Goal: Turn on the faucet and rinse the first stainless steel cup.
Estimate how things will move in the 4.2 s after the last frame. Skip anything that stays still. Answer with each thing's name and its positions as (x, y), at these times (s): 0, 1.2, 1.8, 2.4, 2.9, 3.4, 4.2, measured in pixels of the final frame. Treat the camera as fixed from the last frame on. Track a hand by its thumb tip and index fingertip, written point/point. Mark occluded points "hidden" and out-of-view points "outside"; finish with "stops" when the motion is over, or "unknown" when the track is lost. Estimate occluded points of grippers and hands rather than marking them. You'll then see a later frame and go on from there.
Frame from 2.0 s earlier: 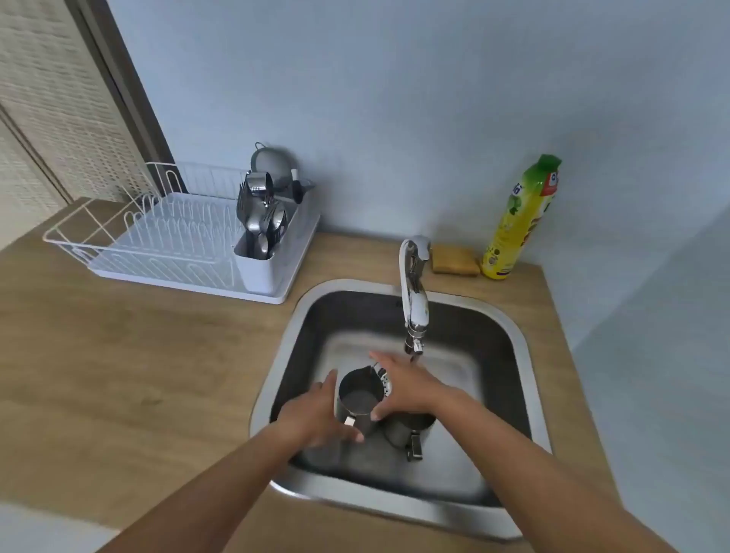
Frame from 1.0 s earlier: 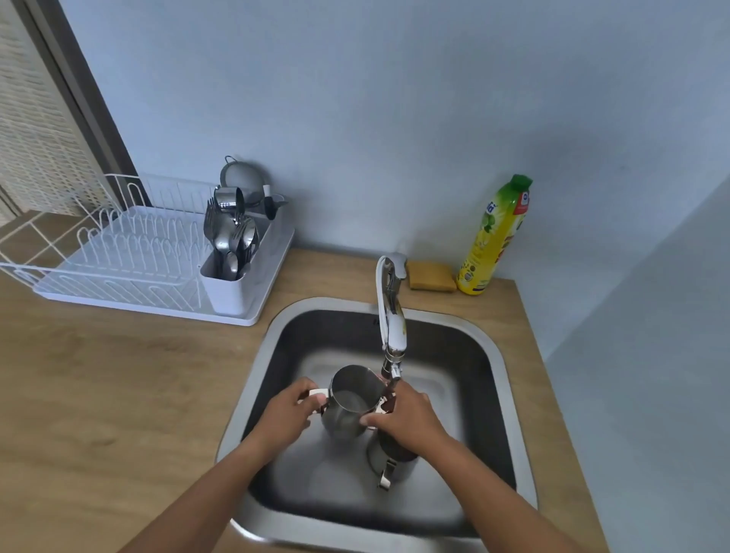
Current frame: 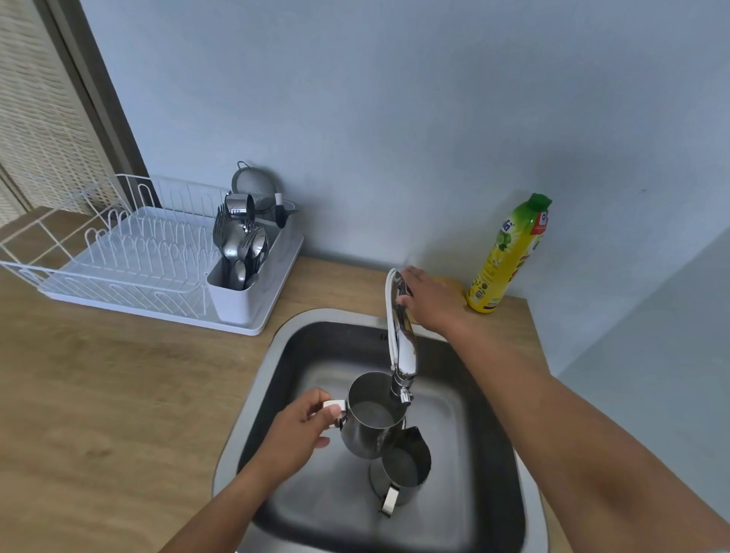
stainless steel cup with handle: (373, 414) (378, 412) (375, 411) (369, 413) (377, 422) (386, 440) (404, 398)
stainless steel cup with handle: (400, 465) (400, 465) (400, 465) (406, 451) (438, 399) (450, 390) (450, 390)
left hand: (335, 404)/(334, 412) (340, 404)/(340, 410) (339, 401)/(340, 408) (333, 403)/(334, 410) (341, 410)/(341, 418) (345, 426)/(349, 440) (365, 410)/(367, 411)
right hand: (400, 295)/(403, 266) (408, 286)/(404, 264) (431, 360)/(433, 331) (395, 462)/(419, 406) (444, 414)/(446, 362) (384, 468)/(396, 428) (399, 423)/(421, 369)

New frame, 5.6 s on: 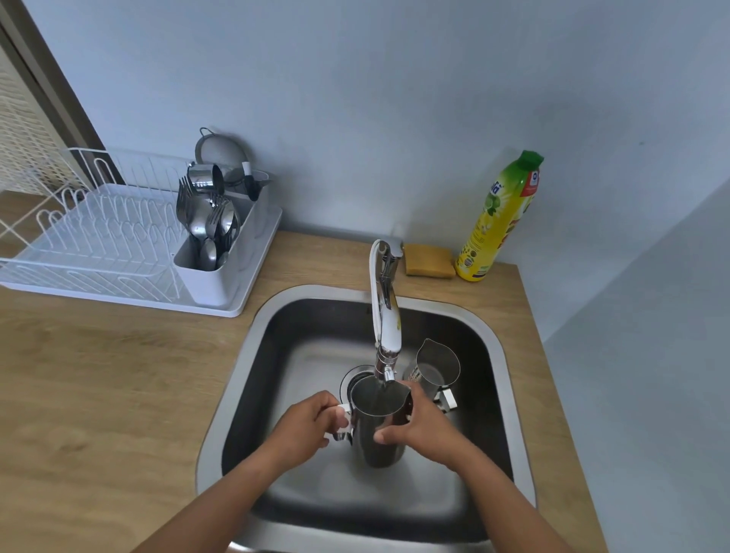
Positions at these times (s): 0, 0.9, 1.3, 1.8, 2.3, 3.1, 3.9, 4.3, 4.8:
stainless steel cup with handle: (379, 420) (364, 429) (370, 424) (387, 429) (393, 383) (342, 410) (394, 386) (355, 382) (367, 411)
left hand: (336, 409)/(338, 420) (323, 393)/(325, 415) (328, 390)/(333, 413) (348, 417)/(350, 427) (358, 397)/(363, 397) (317, 361)/(316, 375) (354, 393)/(360, 395) (333, 355)/(334, 358) (338, 396)/(334, 397)
right hand: (373, 437)/(388, 386) (360, 396)/(370, 422) (362, 377)/(376, 405) (366, 431)/(390, 386) (387, 409)/(400, 351) (350, 415)/(370, 383) (387, 411)/(403, 349) (358, 417)/(376, 361) (371, 427)/(383, 375)

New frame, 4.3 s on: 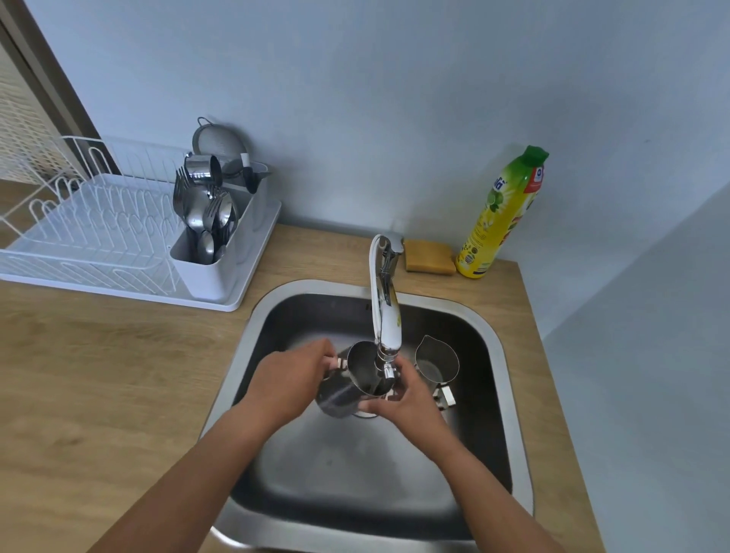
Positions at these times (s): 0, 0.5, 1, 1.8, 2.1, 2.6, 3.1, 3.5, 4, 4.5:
stainless steel cup with handle: (354, 379) (365, 407) (369, 401) (355, 413) (363, 418) (368, 423) (387, 407) (385, 373) (344, 384) (382, 426)
left hand: (332, 351)/(333, 354) (336, 392)/(332, 393) (337, 391)/(334, 393) (321, 378)/(323, 393) (328, 387)/(327, 406) (334, 388)/(333, 399) (351, 408)/(357, 408) (347, 376)/(349, 376) (319, 357)/(323, 356) (339, 401)/(342, 410)
right hand: (356, 414)/(375, 358) (368, 423)/(382, 372) (372, 420)/(385, 370) (358, 387)/(367, 398) (368, 375)/(376, 404) (361, 396)/(379, 390) (369, 424)/(393, 357) (375, 402)/(398, 340) (347, 417)/(370, 367) (370, 418)/(389, 372)

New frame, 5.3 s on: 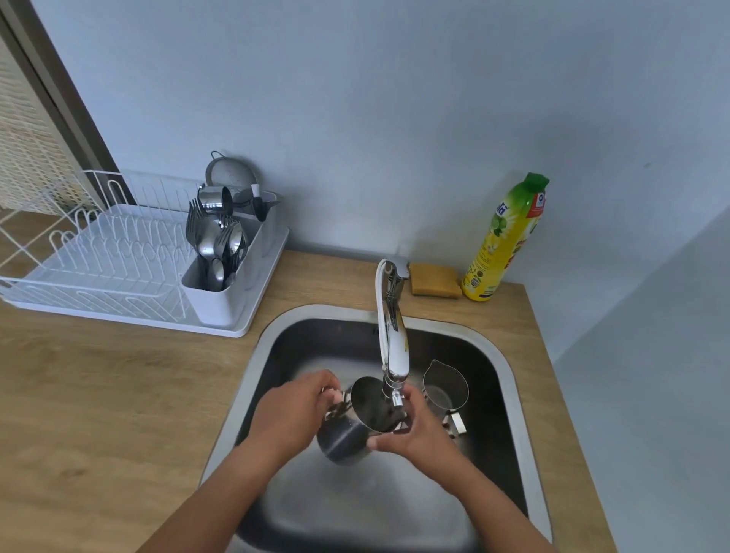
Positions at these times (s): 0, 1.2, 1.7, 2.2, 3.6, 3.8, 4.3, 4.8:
stainless steel cup with handle: (360, 418) (386, 438) (382, 434) (384, 434) (378, 442) (377, 446) (375, 445) (328, 382)
left hand: (335, 385)/(335, 391) (347, 414)/(350, 419) (345, 415)/(347, 420) (348, 414)/(350, 421) (335, 409)/(342, 426) (337, 416)/(340, 436) (333, 414)/(337, 431) (306, 391)/(311, 395)
right hand: (365, 448)/(384, 392) (391, 444)/(395, 395) (384, 449)/(390, 398) (387, 444)/(393, 398) (388, 411)/(388, 427) (388, 408)/(391, 430) (386, 414)/(390, 416) (442, 421)/(460, 401)

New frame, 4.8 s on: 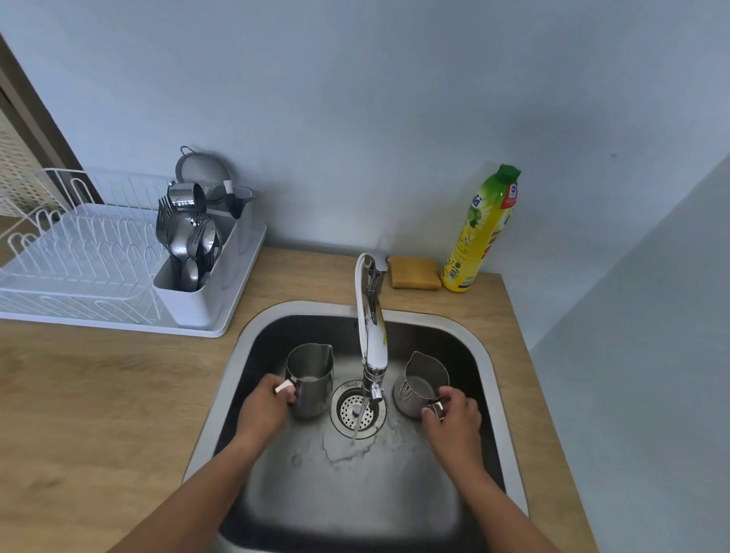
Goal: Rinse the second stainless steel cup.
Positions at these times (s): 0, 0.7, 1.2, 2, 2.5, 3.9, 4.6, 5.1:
stainless steel cup with handle: (421, 384) (421, 385) (372, 404) (358, 400) (345, 457) (351, 390) (361, 457) (363, 404)
left hand: (288, 388)/(293, 391) (290, 390)/(281, 388) (330, 414)/(331, 375) (356, 429)/(351, 362) (348, 459)/(327, 414) (348, 416)/(346, 353) (353, 462)/(338, 428) (360, 437)/(342, 377)
right hand: (424, 410)/(440, 390) (429, 410)/(423, 417) (400, 414)/(393, 425) (387, 413)/(374, 420) (385, 419)/(386, 449) (382, 418)/(371, 420) (395, 420)/(398, 444) (401, 416)/(391, 424)

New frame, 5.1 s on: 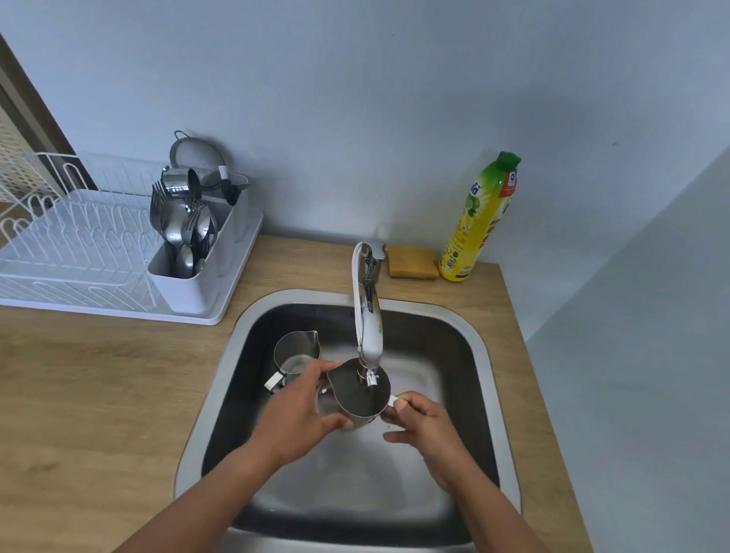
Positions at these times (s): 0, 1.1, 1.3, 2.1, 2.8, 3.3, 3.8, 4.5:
stainless steel cup with handle: (358, 391) (357, 407) (355, 411) (349, 433) (358, 441) (380, 410) (351, 375) (325, 429)
left hand: (356, 424)/(338, 365) (352, 416)/(336, 373) (351, 408)/(337, 374) (344, 384)/(341, 410) (355, 426)/(340, 410) (364, 441)/(358, 390) (352, 408)/(337, 345) (343, 416)/(319, 378)
right hand: (396, 404)/(386, 411) (399, 397)/(390, 408) (399, 394)/(390, 406) (392, 398)/(389, 423) (387, 397)/(386, 415) (400, 392)/(400, 406) (389, 394)/(383, 397) (374, 407)/(368, 422)

